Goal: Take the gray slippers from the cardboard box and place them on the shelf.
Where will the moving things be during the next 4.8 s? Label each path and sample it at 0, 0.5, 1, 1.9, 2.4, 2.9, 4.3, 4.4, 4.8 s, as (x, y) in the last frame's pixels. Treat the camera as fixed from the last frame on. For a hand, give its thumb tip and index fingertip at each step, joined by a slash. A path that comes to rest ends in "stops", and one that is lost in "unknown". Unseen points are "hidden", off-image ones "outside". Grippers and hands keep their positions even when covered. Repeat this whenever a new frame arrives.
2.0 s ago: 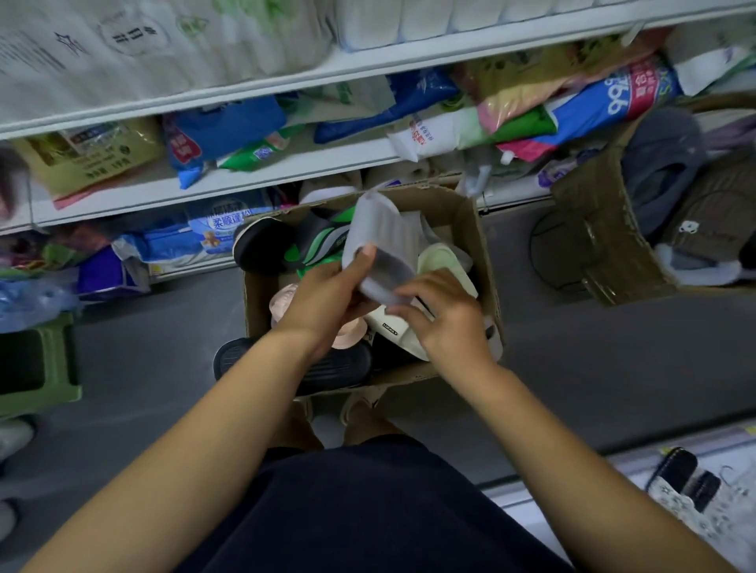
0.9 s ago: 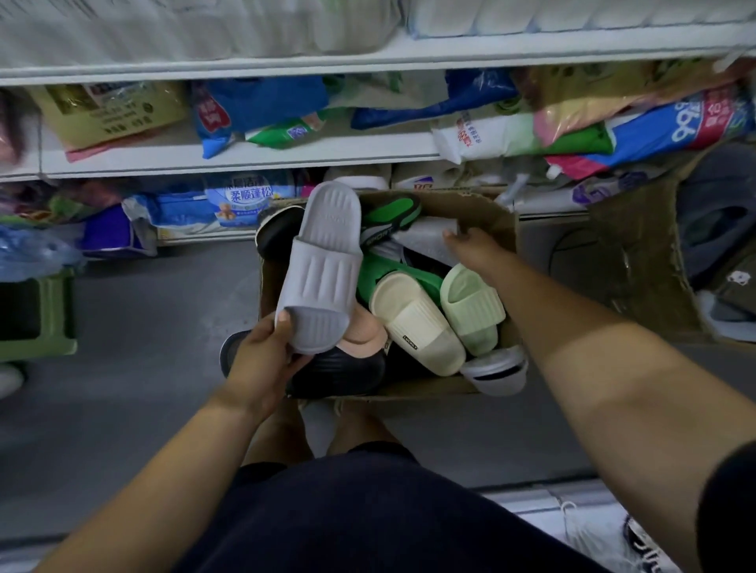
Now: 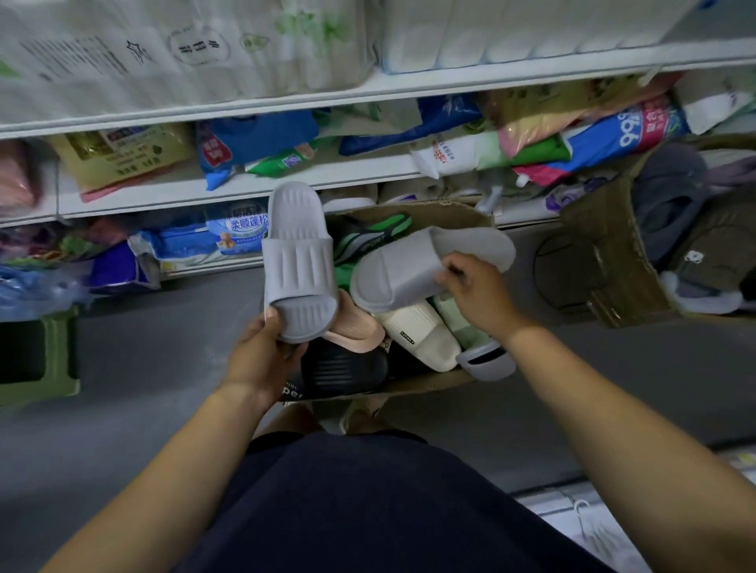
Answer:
ribbed lavender-gray slipper: (299, 265) (315, 286) (296, 242) (290, 242) (291, 247) (289, 237) (152, 337) (95, 352) outside
ribbed lavender-gray slipper: hidden hidden (379, 256) (377, 263) (384, 257) (379, 248) (235, 255) (140, 239) hidden
gray slipper with Super lettering: (425, 266) (427, 327) (424, 342) (424, 342) (424, 342) (424, 342) (424, 342) (424, 342) hidden
left hand: (278, 307)/(290, 303) (285, 326)/(298, 326) (273, 286)/(286, 289) (258, 287)/(274, 286) (261, 295)/(275, 295) (261, 284)/(279, 283) (81, 317)/(114, 333) outside/(38, 333) outside
right hand: (439, 275)/(443, 284) (439, 343)/(459, 353) (399, 266)/(390, 267) (373, 264)/(385, 264) (383, 258)/(398, 260) (406, 254)/(411, 250) (274, 234)/(277, 200) (180, 221)/(181, 183) unknown

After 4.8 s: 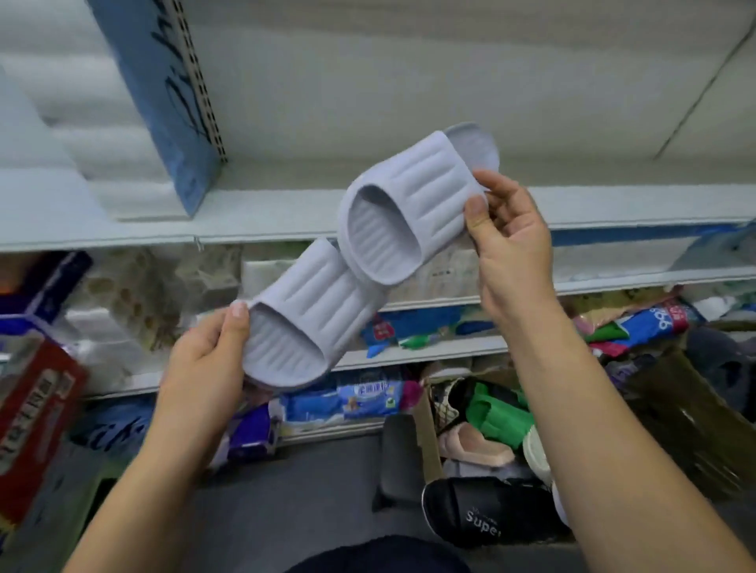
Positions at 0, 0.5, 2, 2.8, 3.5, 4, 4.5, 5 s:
ribbed lavender-gray slipper: (317, 310) (303, 94) outside outside outside outside outside hidden
ribbed lavender-gray slipper: (416, 203) (506, 12) outside outside outside outside outside hidden
left hand: (241, 303)/(270, 321) (103, 10)/(178, 87) outside outside outside outside (452, 235)/(443, 200) (512, 476)/(494, 440)
right hand: (468, 199)/(473, 177) outside outside outside outside outside (539, 276)/(550, 231) (648, 570)/(668, 544)

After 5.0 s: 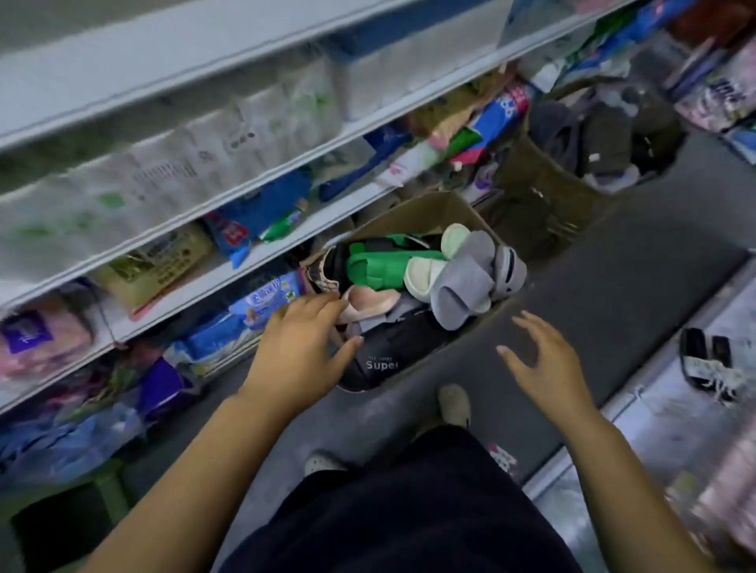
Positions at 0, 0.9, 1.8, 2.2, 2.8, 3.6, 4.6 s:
gray slipper with Super lettering: (463, 280) (469, 273) (359, 277) (335, 307) (338, 366) (318, 386) (327, 390)
light gray slipper with side cutouts: (508, 272) (520, 253) (476, 214) (450, 221) stops
left hand: (359, 340)/(343, 311) (451, 304)/(440, 313) (366, 316)/(373, 322) (356, 348)/(370, 345) (382, 383)/(385, 375) (362, 393)/(365, 389) (375, 391)/(372, 385)
right hand: (497, 349)/(511, 320) (496, 259)/(510, 275) (496, 245)/(500, 251) (472, 233)/(470, 234) (421, 279)/(420, 284) (389, 319)/(387, 326) (396, 310)/(392, 316)

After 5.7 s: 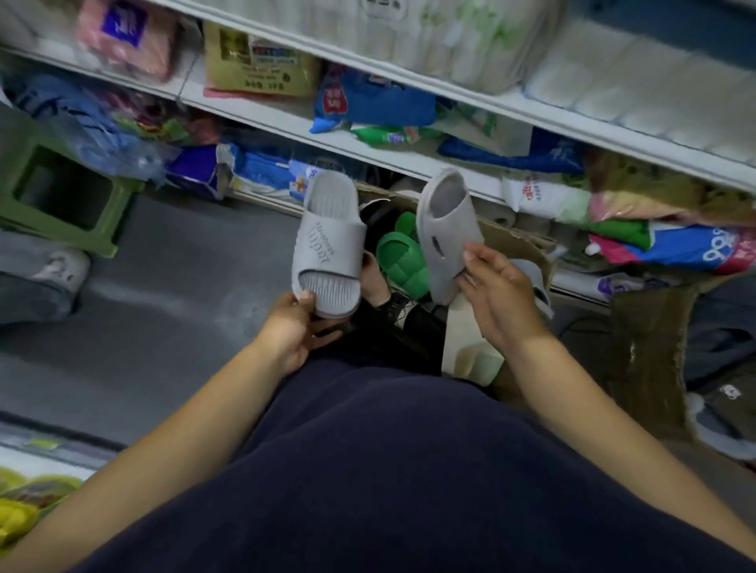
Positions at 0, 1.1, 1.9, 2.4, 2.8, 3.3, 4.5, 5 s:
gray slipper with Super lettering: (330, 245) (401, 289) stops
light gray slipper with side cutouts: (534, 287) (534, 287) (525, 284) (492, 191) outside hidden hidden hidden
light gray slipper with side cutouts: (449, 234) (452, 298) (421, 244) (391, 102) outside hidden hidden hidden
left hand: (311, 292)/(320, 289) (422, 287)/(416, 292) (415, 286)/(395, 273) (354, 182)/(323, 100) outside unknown
right hand: (464, 257)/(466, 250) (518, 302)/(523, 295) (523, 311)/(516, 308) (470, 271)/(507, 255) (411, 2)/outside unknown

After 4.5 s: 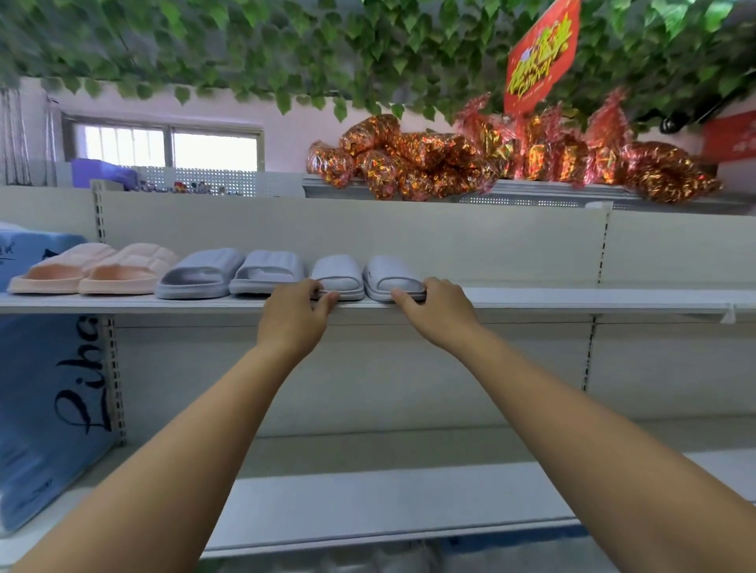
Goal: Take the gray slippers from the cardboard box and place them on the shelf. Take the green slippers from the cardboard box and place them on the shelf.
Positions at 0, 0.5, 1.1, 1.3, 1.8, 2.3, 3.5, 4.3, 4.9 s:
left hand: (332, 291)/(321, 296) (325, 282)/(322, 296) (338, 332)/(324, 297) (342, 410)/(327, 374) outside outside outside outside outside
right hand: (396, 288)/(421, 301) (382, 286)/(404, 295) (383, 311)/(402, 287) (392, 399)/(402, 357) outside outside outside outside outside

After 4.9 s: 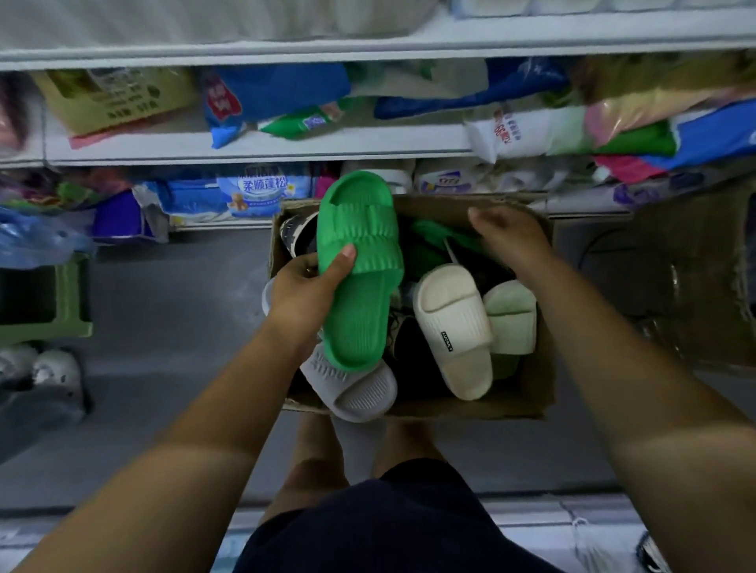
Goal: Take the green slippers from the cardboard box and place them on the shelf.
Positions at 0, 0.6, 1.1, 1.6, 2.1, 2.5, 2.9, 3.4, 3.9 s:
green ruffled slipper: (358, 268) (364, 263) (366, 269) (366, 301) (330, 392) (295, 406) (230, 447) (281, 547) outside
green ruffled slipper: (446, 236) (427, 232) (428, 243) (464, 234) (419, 336) (411, 328) stops
left hand: (356, 248)/(348, 258) (357, 254)/(354, 258) (360, 260)/(360, 265) (358, 281)/(364, 284) (333, 402)/(301, 382) (298, 419)/(273, 397) (230, 448)/(227, 398) (173, 444)/(199, 423) (398, 532)/(412, 518)
right hand: (467, 211)/(467, 227) (423, 225)/(437, 229) (416, 258)/(428, 238) (465, 264)/(465, 250) (425, 412)/(425, 393) (421, 419)/(432, 388) (347, 417)/(376, 389) (417, 529)/(408, 471) (426, 529)/(431, 496)

